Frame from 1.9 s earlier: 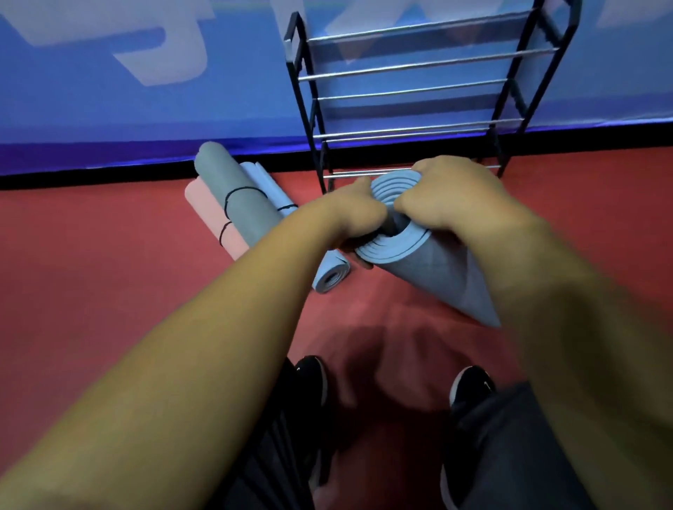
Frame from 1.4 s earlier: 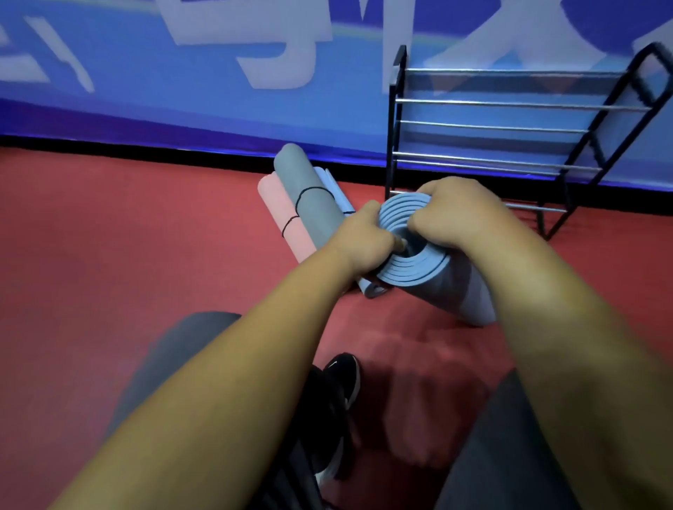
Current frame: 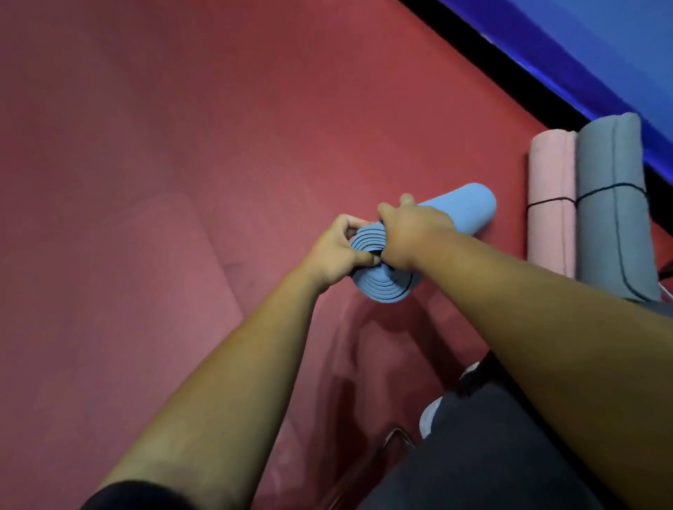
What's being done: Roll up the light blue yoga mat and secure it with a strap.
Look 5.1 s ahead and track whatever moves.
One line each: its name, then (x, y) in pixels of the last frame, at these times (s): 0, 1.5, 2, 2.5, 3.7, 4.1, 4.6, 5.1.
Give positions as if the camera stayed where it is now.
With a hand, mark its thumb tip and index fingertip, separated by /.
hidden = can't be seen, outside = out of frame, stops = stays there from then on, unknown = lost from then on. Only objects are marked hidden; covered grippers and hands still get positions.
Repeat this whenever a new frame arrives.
thick light blue yoga mat: (436, 223) (421, 237) (583, 247) outside outside outside outside outside
black elastic strap: hidden (323, 284) (571, 204) outside outside outside outside outside
left hand: (371, 266)/(365, 235) (315, 278)/(317, 263) (599, 192)/(594, 143) outside outside outside (655, 334)/(658, 331) (653, 339)/(661, 336)
right hand: (384, 257)/(387, 222) (368, 245)/(373, 216) (644, 214)/(637, 194) outside outside outside outside outside

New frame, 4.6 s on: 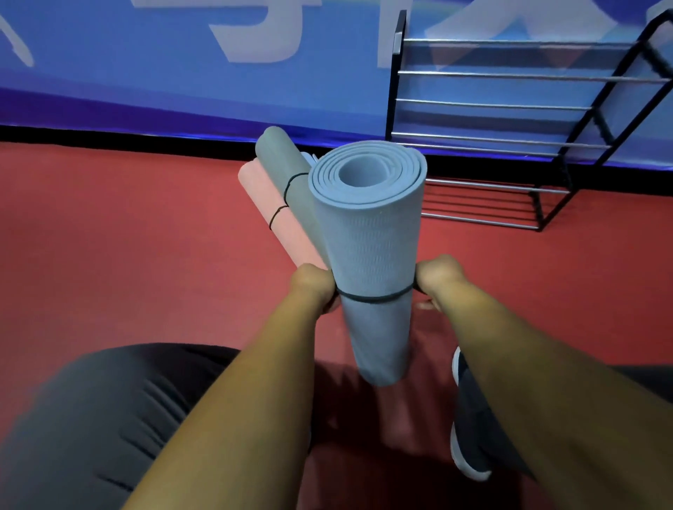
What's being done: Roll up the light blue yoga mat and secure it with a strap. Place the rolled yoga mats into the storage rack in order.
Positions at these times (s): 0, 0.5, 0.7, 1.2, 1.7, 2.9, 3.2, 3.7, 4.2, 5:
thick light blue yoga mat: (372, 273) (379, 252) (375, 252) (390, 253) (379, 256) (427, 140) (549, 95) (644, 89) (569, 114) outside
black elastic strap: (374, 298) (378, 296) (377, 281) (386, 308) (380, 314) outside stops
left hand: (335, 287)/(336, 283) (347, 285)/(347, 281) (344, 285)/(342, 279) (354, 318)/(362, 274) (347, 309)/(358, 289) (464, 82)/(393, 99) outside/(457, 65) (527, 49)/(480, 121) (466, 164)/(501, 69) (480, 15)/outside
right hand: (410, 273)/(409, 279) (412, 278)/(405, 280) (406, 276)/(396, 270) (414, 301)/(410, 270) (408, 312)/(403, 295) (507, 229)/(486, 234) (668, 131)/(570, 195) outside (663, 82)/(620, 122) outside

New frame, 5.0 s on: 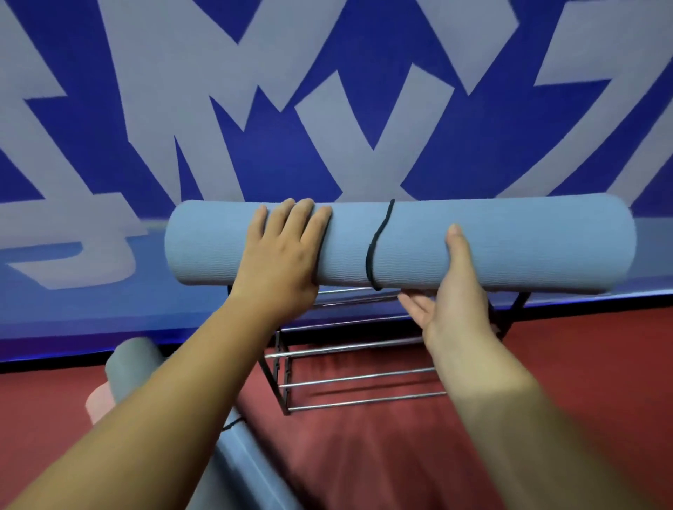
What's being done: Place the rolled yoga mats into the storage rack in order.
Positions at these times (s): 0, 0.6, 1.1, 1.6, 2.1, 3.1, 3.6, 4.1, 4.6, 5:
thick light blue yoga mat: (397, 244) (383, 234) (378, 225) (372, 223) (196, 299) stops
grey-green yoga mat: (147, 384) (147, 384) (147, 384) (147, 384) (147, 384) (147, 384) (96, 463) (109, 463) (110, 446) (98, 423)
left hand: (307, 277)/(318, 207) (332, 262)/(332, 189) (311, 244)/(329, 202) (299, 227)/(326, 196) (280, 245)/(310, 226) (184, 358)/(196, 355) (158, 402)/(116, 401) (175, 391)/(116, 417) (135, 377)/(112, 401) (128, 386)/(149, 392)
right hand: (447, 226)/(445, 253) (433, 213)/(430, 226) (378, 265)/(403, 247) (361, 270)/(358, 259) (343, 279)/(332, 270) (219, 429)/(219, 434) (149, 469)/(194, 438) outside/(206, 431) (176, 435)/(179, 420) (157, 409)/(158, 395)

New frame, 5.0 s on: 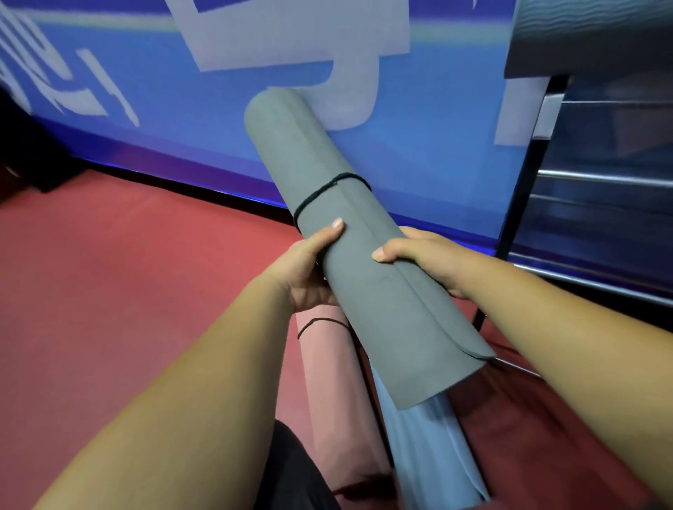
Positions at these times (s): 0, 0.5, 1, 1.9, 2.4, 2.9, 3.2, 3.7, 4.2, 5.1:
grey-green yoga mat: (345, 221) (286, 187) (291, 193) (347, 179) (363, 179) (375, 140) (403, 148) (499, 158) (562, 159) outside
left hand: (348, 225)/(356, 248) (339, 201)/(343, 213) (330, 191)/(344, 207) (363, 179)/(377, 189) (371, 177)/(386, 190) (382, 158)/(391, 169) (413, 153)/(418, 171) (398, 174)/(426, 194) (434, 164)/(440, 173) (431, 174)/(442, 200)
right hand: (373, 263)/(371, 252) (383, 276)/(409, 211) (514, 273)/(503, 271) (552, 206)/(537, 193) (554, 189)/(535, 186) (530, 195)/(517, 185) (564, 166)/(563, 180) outside outside outside

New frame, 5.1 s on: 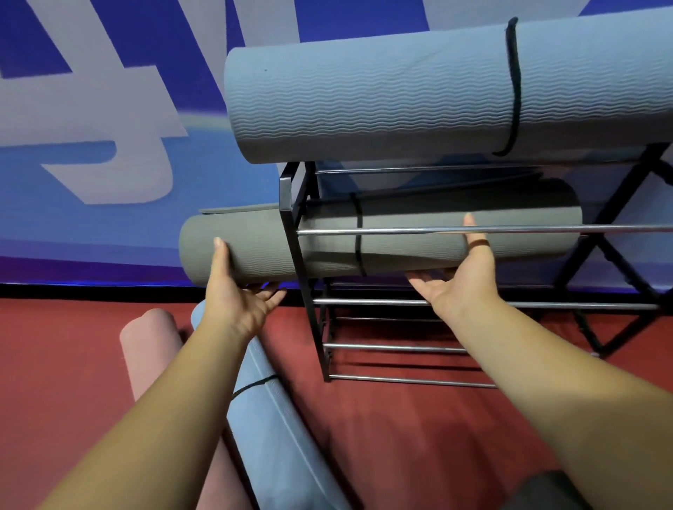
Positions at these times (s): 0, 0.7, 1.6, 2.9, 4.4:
grey-green yoga mat: (373, 233) (442, 229) (460, 230) (449, 227) (454, 230)
left hand: (226, 239)/(254, 255) (367, 285)/(380, 297) (390, 240)/(386, 246) (389, 241)/(388, 241) (414, 229)/(410, 245)
right hand: (458, 215)/(450, 244) (541, 213)/(523, 241) (569, 211)/(545, 242) (563, 216)/(546, 243) (585, 207)/(557, 241)

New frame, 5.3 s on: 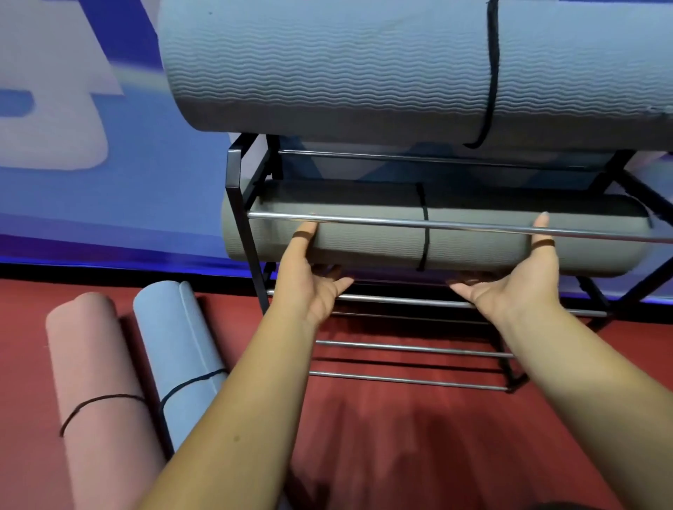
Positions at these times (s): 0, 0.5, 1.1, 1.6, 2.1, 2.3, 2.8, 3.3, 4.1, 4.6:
grey-green yoga mat: (429, 228) (447, 228) (450, 231) (452, 234) (323, 251) stops
slim blue yoga mat: (191, 384) (191, 384) (191, 384) (191, 384) (191, 384) (191, 384) (182, 413) (199, 401) (34, 357) (64, 326)
left hand: (322, 222)/(328, 234) (332, 212)/(343, 236) (344, 235)/(345, 234) (348, 232)/(347, 240) (298, 318)/(303, 332) (230, 362)/(223, 379) (223, 403)/(189, 435) (214, 386)/(211, 418) (110, 343)/(129, 344) (122, 298)/(149, 298)
right hand: (533, 213)/(499, 248) (573, 220)/(534, 242) (483, 222)/(469, 249) (475, 219)/(465, 250) (325, 306)/(322, 318) (277, 346)/(284, 359) (215, 460)/(253, 445) (208, 479)/(242, 431) (229, 353)/(229, 339) (282, 348)/(269, 350)

